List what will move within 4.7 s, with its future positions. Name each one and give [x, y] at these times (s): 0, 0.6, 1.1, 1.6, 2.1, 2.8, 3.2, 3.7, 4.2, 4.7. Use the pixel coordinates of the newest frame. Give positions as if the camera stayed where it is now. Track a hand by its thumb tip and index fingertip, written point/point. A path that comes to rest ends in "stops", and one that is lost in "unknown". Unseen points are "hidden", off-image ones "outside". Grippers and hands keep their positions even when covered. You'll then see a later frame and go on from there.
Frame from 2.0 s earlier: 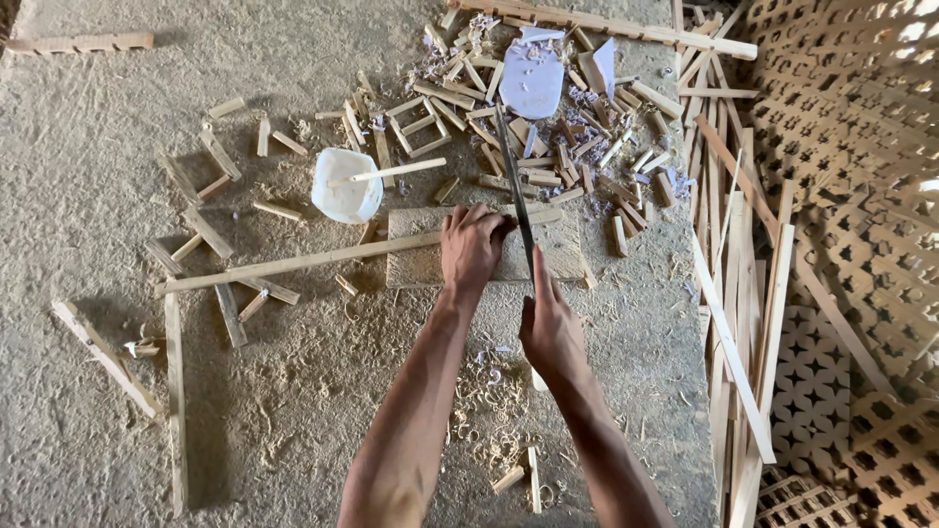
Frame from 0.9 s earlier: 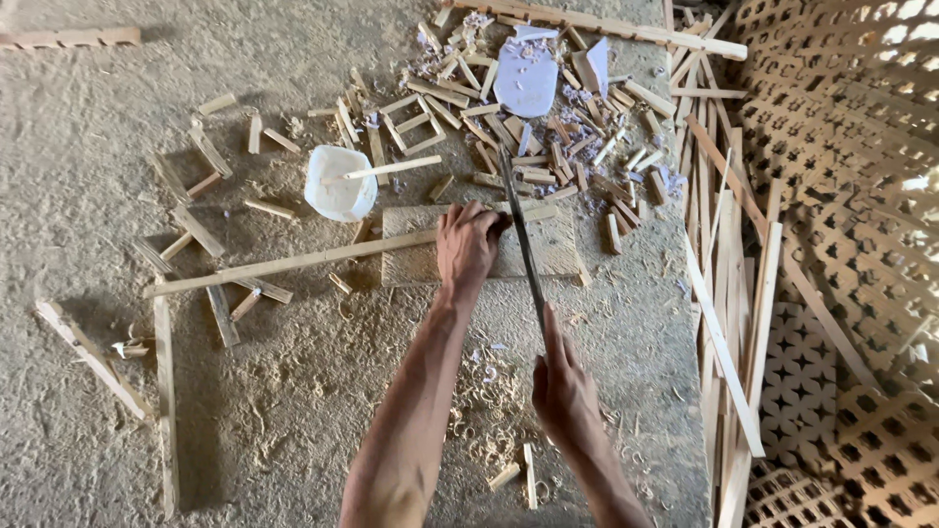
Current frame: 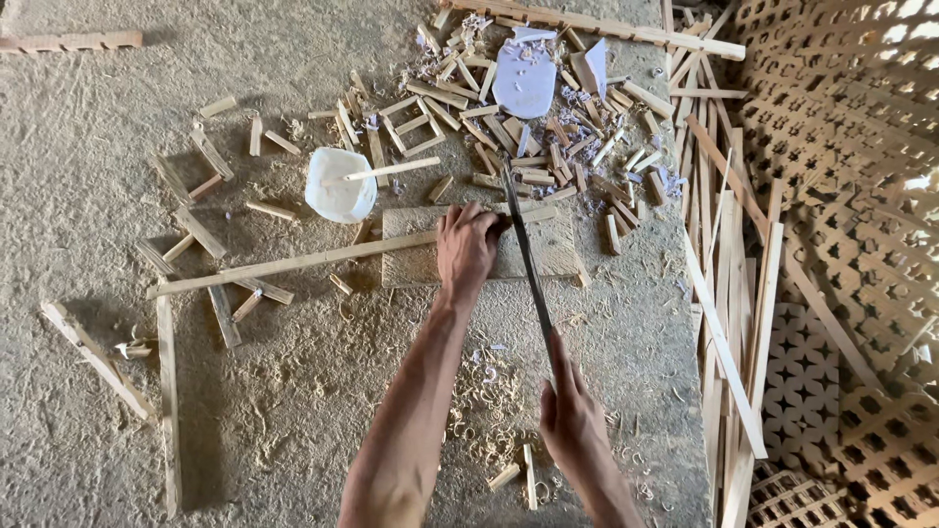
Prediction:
hand saw with white handle: [541, 311] [573, 310] [561, 306] [563, 298] [536, 268] [525, 265] [527, 271] [538, 296] [530, 272] [525, 252]
right hand: [548, 384]/[555, 333] [580, 373]/[611, 310] [563, 369]/[593, 315] [576, 348]/[569, 327] [542, 322]/[551, 288] [527, 329]/[532, 268] [530, 332]/[534, 272] [544, 355]/[548, 306] [534, 331]/[533, 273] [530, 305]/[531, 254]

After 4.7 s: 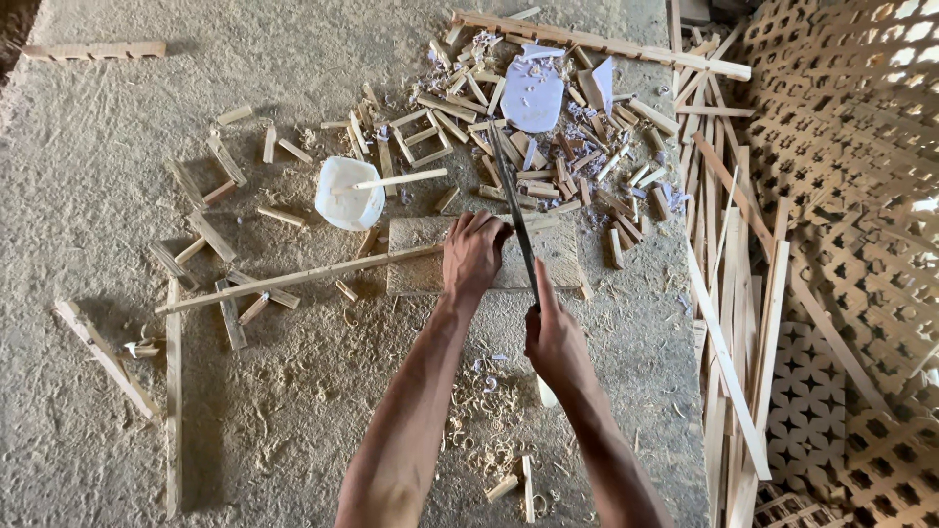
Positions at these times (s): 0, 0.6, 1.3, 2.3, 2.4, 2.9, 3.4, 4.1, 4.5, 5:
hand saw with white handle: [528, 261] [530, 265] [532, 275] [545, 326] [550, 331] [570, 326] [544, 292] [537, 300] [535, 276] [545, 308]
right hand: [532, 313]/[535, 263] [530, 316]/[536, 268] [534, 325]/[544, 277] [548, 390]/[562, 337] [553, 393]/[578, 340] [573, 381]/[606, 325] [549, 345]/[560, 312] [544, 351]/[552, 307] [547, 319]/[553, 281] [557, 359]/[563, 316]

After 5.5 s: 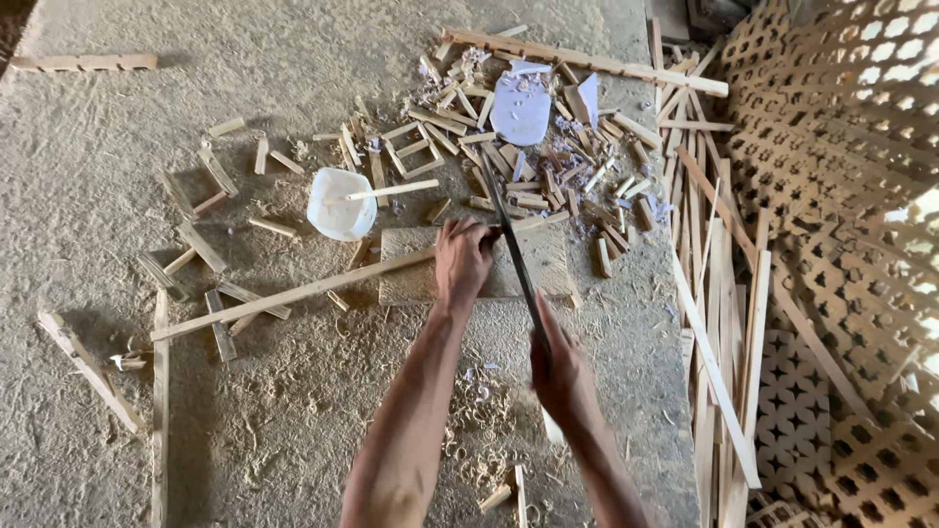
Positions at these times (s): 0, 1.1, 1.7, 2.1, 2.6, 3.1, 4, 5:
hand saw with white handle: [530, 293] [527, 284] [536, 327] [547, 325] [565, 328] [550, 330] [525, 278] [544, 332]
left hand: [489, 244]/[489, 242] [497, 239]/[492, 238] [496, 242]/[491, 238] [501, 230]/[494, 238] [492, 236]/[491, 216] [504, 239]/[495, 237] [502, 240]/[495, 245] [502, 242]/[496, 232]
right hand: [536, 339]/[536, 296] [538, 324]/[546, 284] [543, 382]/[550, 338] [551, 388]/[580, 332] [574, 388]/[599, 332] [554, 382]/[585, 333] [527, 324]/[538, 282] [550, 385]/[563, 340]

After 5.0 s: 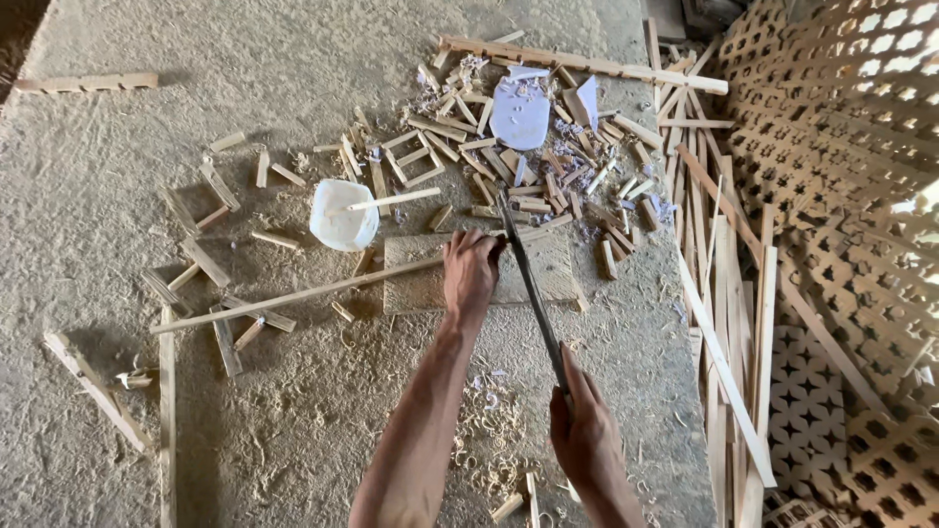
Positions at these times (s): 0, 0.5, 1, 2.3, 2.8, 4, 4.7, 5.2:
hand saw with white handle: [550, 342] [535, 307] [568, 387] [560, 318] [531, 288] [527, 273] [532, 297] [533, 310]
right hand: [557, 395]/[569, 349] [544, 353]/[552, 310] [571, 444]/[586, 394] [579, 387]/[603, 346] [538, 344]/[553, 299] [532, 324]/[537, 277] [542, 356]/[547, 312] [540, 371]/[544, 322]

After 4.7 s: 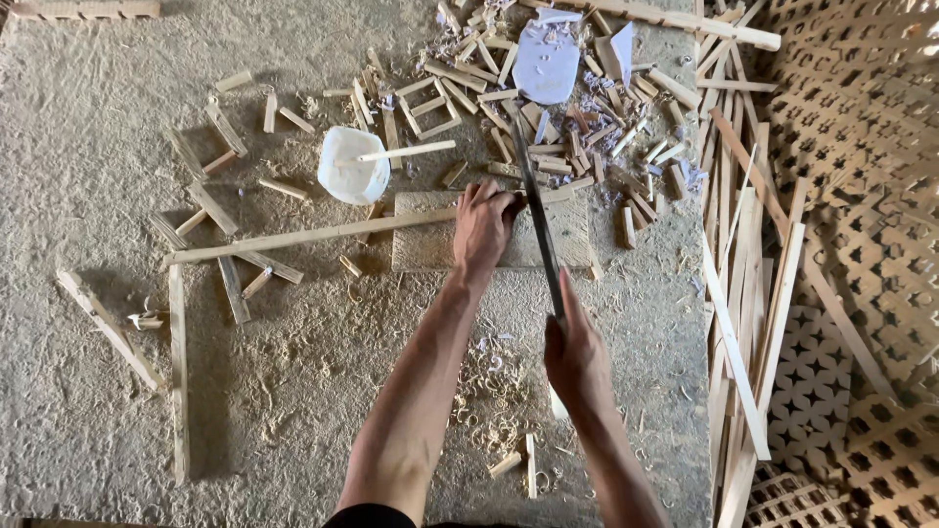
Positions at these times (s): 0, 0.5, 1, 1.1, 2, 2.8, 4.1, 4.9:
hand saw with white handle: [547, 258] [547, 272] [542, 225] [542, 221] [548, 261] [595, 306] [545, 245] [557, 301]
right hand: [553, 319]/[562, 275] [550, 335]/[558, 285] [545, 279]/[551, 230] [545, 277]/[551, 229] [548, 330]/[564, 282] [606, 374]/[645, 307] [548, 290]/[548, 289] [559, 356]/[549, 360]

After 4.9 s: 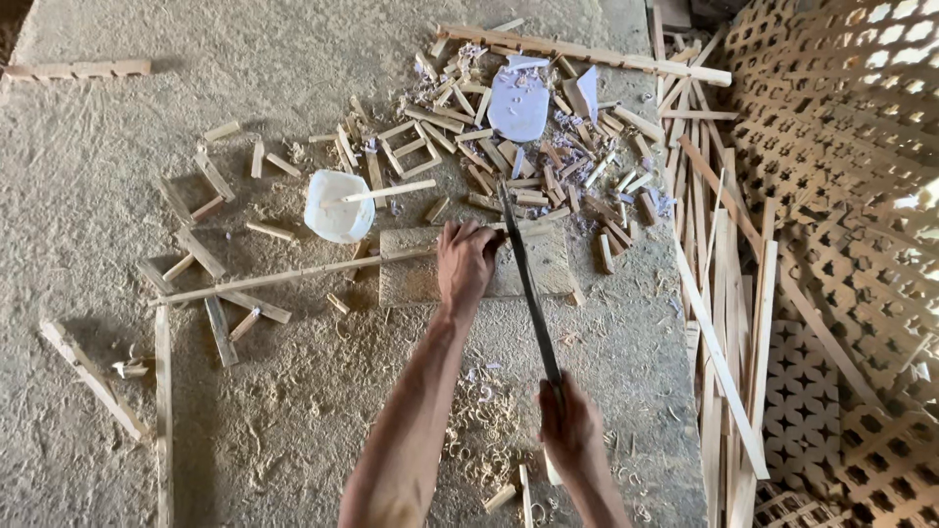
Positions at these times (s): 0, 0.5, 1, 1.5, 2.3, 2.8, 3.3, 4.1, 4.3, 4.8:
hand saw with white handle: [541, 331] [557, 336] [571, 328] [559, 309] [528, 289] [553, 336] [581, 332] [572, 333] [577, 311] [536, 246]
right hand: [546, 387]/[537, 391] [560, 377]/[555, 381] [582, 372]/[580, 335] [563, 363]/[572, 313] [533, 349]/[536, 304] [556, 396]/[575, 349] [585, 382]/[608, 316] [579, 393]/[583, 366] [588, 386]/[599, 346] [539, 309]/[554, 271]

